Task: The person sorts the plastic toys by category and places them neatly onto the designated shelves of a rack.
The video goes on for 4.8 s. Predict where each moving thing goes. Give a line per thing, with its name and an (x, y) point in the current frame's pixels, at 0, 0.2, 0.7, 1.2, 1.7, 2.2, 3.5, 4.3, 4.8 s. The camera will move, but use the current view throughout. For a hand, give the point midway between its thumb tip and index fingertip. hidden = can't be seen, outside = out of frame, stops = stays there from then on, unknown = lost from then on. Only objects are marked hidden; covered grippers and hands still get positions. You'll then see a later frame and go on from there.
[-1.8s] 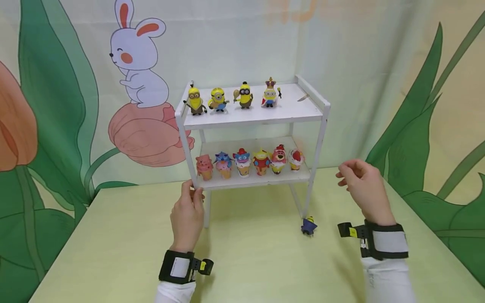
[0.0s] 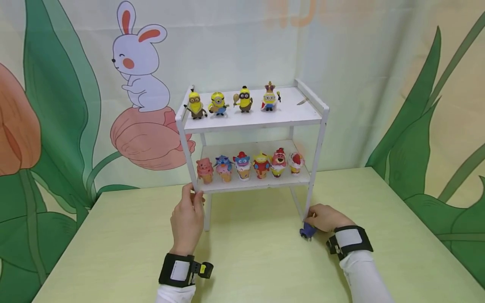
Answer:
minion figure with dark blue cape: (308, 231) (306, 230) (313, 230) (312, 231) (308, 228) (313, 220) (321, 205) stops
right hand: (293, 214) (293, 213) (298, 212) (301, 217) (299, 219) (301, 209) (306, 194) stops

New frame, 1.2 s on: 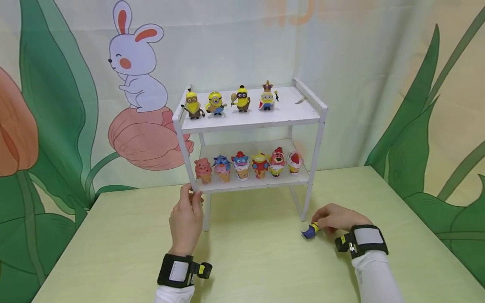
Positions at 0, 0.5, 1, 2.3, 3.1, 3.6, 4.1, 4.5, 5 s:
minion figure with dark blue cape: (311, 231) (307, 228) (312, 220) (319, 204) (319, 203) (317, 202) (312, 189) (314, 176) (310, 145)
right hand: (300, 217) (299, 218) (300, 209) (305, 193) (304, 192) (302, 191) (298, 179) (300, 167) (295, 138)

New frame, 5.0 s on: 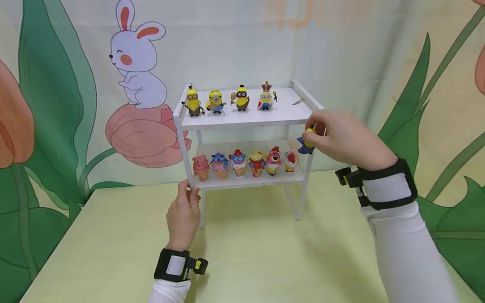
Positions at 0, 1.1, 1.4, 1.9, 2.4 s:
minion figure with dark blue cape: (307, 142) (289, 97) (289, 99) stops
right hand: (292, 137) (282, 96) stops

